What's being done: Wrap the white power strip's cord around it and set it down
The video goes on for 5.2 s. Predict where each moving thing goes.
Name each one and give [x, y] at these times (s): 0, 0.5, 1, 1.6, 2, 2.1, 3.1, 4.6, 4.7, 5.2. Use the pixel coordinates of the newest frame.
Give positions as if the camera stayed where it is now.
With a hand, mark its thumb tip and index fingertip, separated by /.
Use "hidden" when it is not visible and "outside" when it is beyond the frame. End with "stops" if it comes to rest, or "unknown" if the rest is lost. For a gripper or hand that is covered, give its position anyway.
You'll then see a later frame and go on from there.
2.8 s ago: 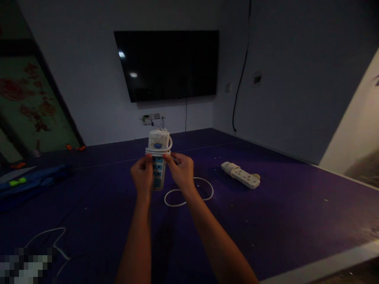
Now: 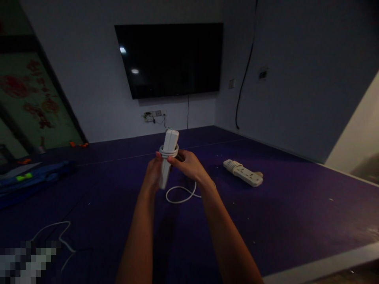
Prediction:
white power strip with blue sockets and cord: [168, 159] [154, 157] [154, 155] [163, 151] [155, 151] [158, 150] [166, 159] [149, 153] [150, 152] [155, 150]
left hand: [157, 152]/[172, 159] [138, 147]/[165, 153] [139, 149]/[162, 156] [168, 157]/[154, 155] [161, 157]/[147, 156] [162, 157]/[148, 156] [156, 150]/[170, 157] [133, 147]/[155, 149] [136, 146]/[157, 149] [148, 152]/[156, 154]
right hand: [165, 159]/[167, 159] [174, 153]/[171, 158] [165, 158]/[163, 166] [170, 160]/[170, 169] [163, 152]/[163, 168] [162, 153]/[163, 168] [171, 151]/[175, 163] [174, 151]/[168, 157] [173, 151]/[168, 161] [162, 160]/[156, 163]

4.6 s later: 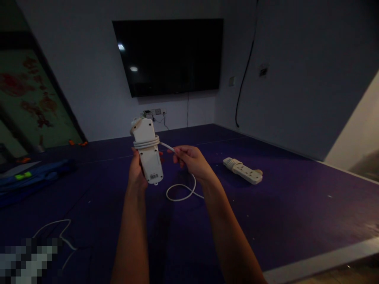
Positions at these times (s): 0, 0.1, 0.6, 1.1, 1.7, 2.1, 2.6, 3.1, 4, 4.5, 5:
white power strip with blue sockets and cord: [149, 151] [150, 150] [154, 148] [163, 145] [170, 147] [169, 157] [166, 154] [166, 155] [165, 155] [157, 156] [154, 154]
left hand: [132, 145]/[155, 147] [135, 144]/[157, 147] [147, 150]/[155, 152] [166, 153]/[161, 147] [167, 151]/[160, 142] [160, 148]/[172, 159] [156, 146]/[167, 158] [154, 148]/[168, 157] [163, 151]/[165, 163] unknown
right hand: [173, 149]/[168, 155] [172, 149]/[167, 159] [161, 158]/[155, 161] [157, 156]/[163, 162] [173, 143]/[175, 160] [177, 149]/[179, 164] [175, 147]/[175, 163] [174, 147]/[179, 163] [170, 148]/[176, 164] [177, 155]/[173, 161] [169, 158]/[170, 170]

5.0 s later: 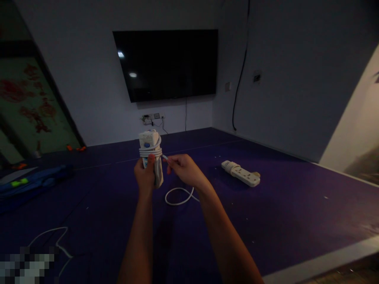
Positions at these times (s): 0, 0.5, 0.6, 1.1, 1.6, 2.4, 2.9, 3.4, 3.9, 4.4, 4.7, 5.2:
white power strip with blue sockets and cord: [152, 158] [158, 156] [162, 154] [176, 156] [169, 159] [155, 157] [154, 155] [160, 154] [158, 152] [161, 150] [173, 158] [169, 158]
left hand: [152, 154]/[154, 161] [163, 159]/[153, 160] [165, 160]/[156, 160] [171, 156]/[172, 153] [161, 154]/[173, 158] [141, 151]/[164, 155] [142, 154]/[159, 153] [158, 157]/[162, 161] [162, 159]/[150, 150] [165, 159]/[150, 151] [166, 156]/[167, 155] [161, 152]/[171, 157]
right hand: [167, 162]/[168, 174] [155, 165]/[162, 173] [155, 161]/[165, 171] [177, 149]/[181, 166] [171, 152]/[178, 169] [178, 155]/[174, 160] [164, 161]/[158, 166] [158, 162]/[158, 164] [159, 158]/[160, 161] [160, 158]/[164, 164] [178, 150]/[181, 162] [173, 153]/[173, 159]

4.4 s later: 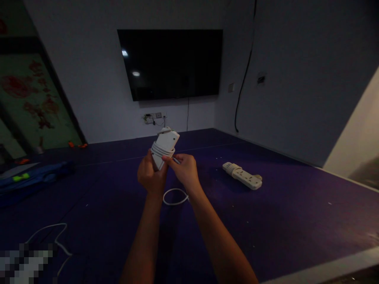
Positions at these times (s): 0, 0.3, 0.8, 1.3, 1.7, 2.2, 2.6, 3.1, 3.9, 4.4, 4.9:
white power strip with blue sockets and cord: [163, 150] [176, 158] [171, 158] [169, 158] [160, 156] [159, 154] [157, 152] [165, 149] [171, 156] [166, 155] [158, 154]
left hand: [167, 159]/[152, 150] [168, 156]/[169, 155] [163, 152]/[173, 157] [161, 153]/[169, 159] [151, 151]/[161, 158] [149, 150]/[162, 157] [150, 155]/[156, 162] [166, 160]/[162, 159] [166, 151]/[173, 163] [163, 153]/[161, 167] [154, 153]/[155, 165]
right hand: [162, 157]/[166, 163] [180, 150]/[183, 162] [176, 153]/[176, 159] [174, 153]/[173, 158] [177, 158]/[175, 163] [177, 153]/[174, 158] [161, 163]/[158, 160] [156, 159]/[159, 157] [175, 151]/[178, 164] [170, 151]/[176, 166] [170, 156]/[170, 161]

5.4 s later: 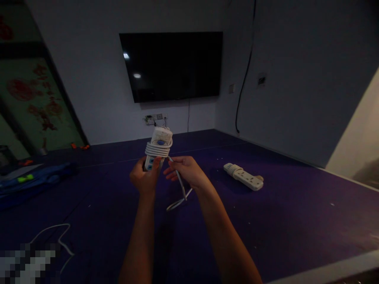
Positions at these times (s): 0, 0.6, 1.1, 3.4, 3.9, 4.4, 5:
white power strip with blue sockets and cord: [158, 151] [172, 150] [169, 155] [162, 153] [162, 151] [165, 152] [166, 154]
left hand: [158, 157]/[151, 159] [175, 160]/[165, 156] [166, 159]/[173, 159] unknown
right hand: [166, 162]/[163, 164] [172, 151]/[172, 159] [169, 156]/[171, 160] [168, 150]/[163, 164] [175, 152]/[172, 166] [166, 156]/[166, 164] [170, 155]/[172, 164]

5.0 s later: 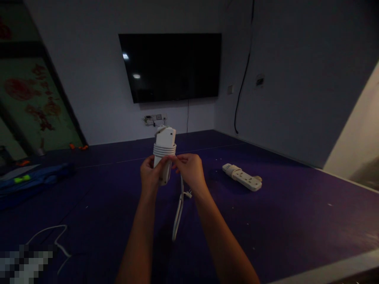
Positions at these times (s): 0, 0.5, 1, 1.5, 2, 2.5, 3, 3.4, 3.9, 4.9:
white power strip with blue sockets and cord: [165, 155] [169, 155] [155, 153] [155, 152] [155, 150] [171, 147] [174, 152] [172, 155] [171, 154] [152, 150]
left hand: [168, 158]/[162, 157] [164, 155]/[162, 158] [150, 154]/[147, 157] [151, 153]/[148, 157] [154, 158]/[148, 157] [171, 163]/[164, 154] [162, 153]/[169, 158] [165, 154]/[172, 163] [163, 154]/[168, 167] [150, 158]/[145, 162]
right hand: [169, 155]/[171, 164] [177, 150]/[177, 161] [177, 155]/[170, 160] [178, 153]/[173, 155] [161, 158]/[157, 161] [167, 154]/[168, 157] [180, 150]/[181, 163] [177, 160]/[177, 165] [176, 159]/[173, 163] [156, 161]/[158, 168]

